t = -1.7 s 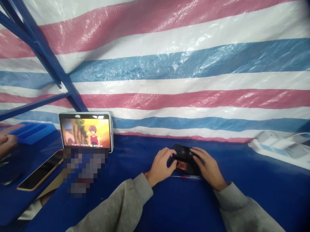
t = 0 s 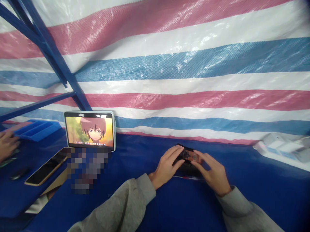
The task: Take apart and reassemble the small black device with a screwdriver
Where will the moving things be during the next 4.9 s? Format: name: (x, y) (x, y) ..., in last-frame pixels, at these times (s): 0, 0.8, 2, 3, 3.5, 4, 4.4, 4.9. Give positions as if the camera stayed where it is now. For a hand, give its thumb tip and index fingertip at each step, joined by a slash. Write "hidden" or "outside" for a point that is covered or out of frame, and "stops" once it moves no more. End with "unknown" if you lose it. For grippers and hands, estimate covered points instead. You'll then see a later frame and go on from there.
small orange and green circuit board: (190, 156) (192, 155) (190, 159) (189, 159) (188, 159) (185, 166) stops
black mouse top shell: (183, 147) (183, 147) (183, 147) (183, 147) (183, 147) (183, 147) (191, 153) (193, 152)
left hand: (183, 161)/(184, 149) (183, 162)/(185, 148) (186, 164)/(187, 152) (184, 163)/(186, 154) (183, 163)/(184, 157) (178, 166)/(181, 162) (179, 166)/(180, 162) (181, 162)/(181, 153)
right hand: (194, 162)/(193, 151) (197, 160)/(197, 149) (196, 160)/(194, 154) (194, 163)/(193, 157) (199, 158)/(196, 167) (201, 157)/(196, 162) (197, 160)/(194, 155) (201, 155)/(200, 152)

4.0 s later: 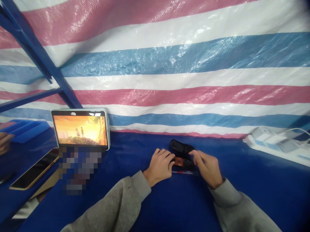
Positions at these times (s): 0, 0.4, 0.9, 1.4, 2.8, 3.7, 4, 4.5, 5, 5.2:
black mouse top shell: (182, 147) (185, 149) (186, 148) (182, 155) (182, 160) (182, 161) (182, 161) (183, 156) (181, 161) (180, 161)
black mouse base: (185, 165) (185, 165) (185, 165) (185, 165) (181, 167) (181, 167) (181, 166) (183, 162) (181, 155) (180, 156)
left hand: (173, 162)/(176, 157) (174, 162)/(175, 158) (175, 158)/(175, 149) (181, 162)/(176, 145) (178, 169)/(177, 145) (177, 169)/(178, 148) (178, 168)/(179, 148) (179, 162)/(176, 146) (177, 158)/(181, 152) (177, 157)/(181, 151)
right hand: (195, 153)/(190, 157) (191, 155)/(188, 151) (195, 151)/(194, 147) (192, 155)/(190, 147) (185, 165)/(180, 152) (184, 166)/(179, 154) (184, 165)/(179, 154) (188, 162)/(182, 151) (189, 154)/(188, 150) (189, 167)/(195, 168)

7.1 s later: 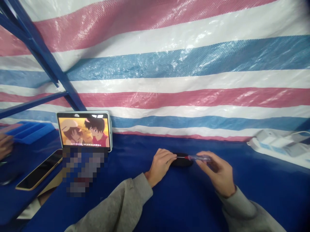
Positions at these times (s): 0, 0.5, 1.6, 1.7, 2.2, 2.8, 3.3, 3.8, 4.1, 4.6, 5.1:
black mouse top shell: (182, 164) (183, 165) (181, 165) (181, 165) (181, 165) (184, 164) (186, 163) (187, 164) (187, 164) (189, 165) (190, 166)
black mouse base: (181, 160) (182, 160) (181, 160) (181, 160) (181, 160) (183, 160) (186, 159) (186, 160) (187, 160) (188, 161) (190, 161)
screwdriver with clear and red handle: (195, 158) (197, 159) (197, 155) (196, 156) (195, 157) (208, 144) (206, 149) (201, 150) (200, 149) (202, 152) (203, 153)
left hand: (177, 159)/(178, 158) (178, 160)/(182, 157) (171, 155)/(177, 150) (172, 155)/(177, 150) (172, 157)/(180, 153) (180, 161)/(182, 156) (183, 165)/(186, 158) (184, 166)/(185, 159) (182, 166)/(186, 159) (182, 168)/(187, 159) (181, 168)/(189, 160)
right hand: (197, 161)/(198, 157) (196, 162)/(197, 157) (199, 159)/(198, 153) (198, 160)/(197, 154) (196, 160)/(196, 154) (208, 144)/(208, 143) (204, 148)/(204, 146) (198, 151)/(199, 147) (198, 152)/(201, 141) (205, 153)/(206, 145) (204, 154)/(207, 148)

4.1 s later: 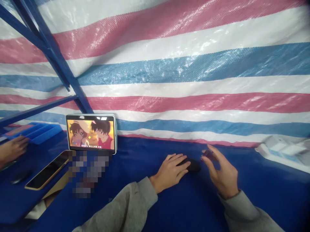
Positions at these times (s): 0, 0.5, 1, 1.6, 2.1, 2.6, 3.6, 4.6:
screwdriver with clear and red handle: (206, 154) (208, 157) (210, 158) (212, 160) stops
right hand: (204, 157)/(207, 146) (211, 158)/(212, 149) (210, 159)/(214, 153) (214, 159)/(213, 149) (214, 159)/(213, 153) stops

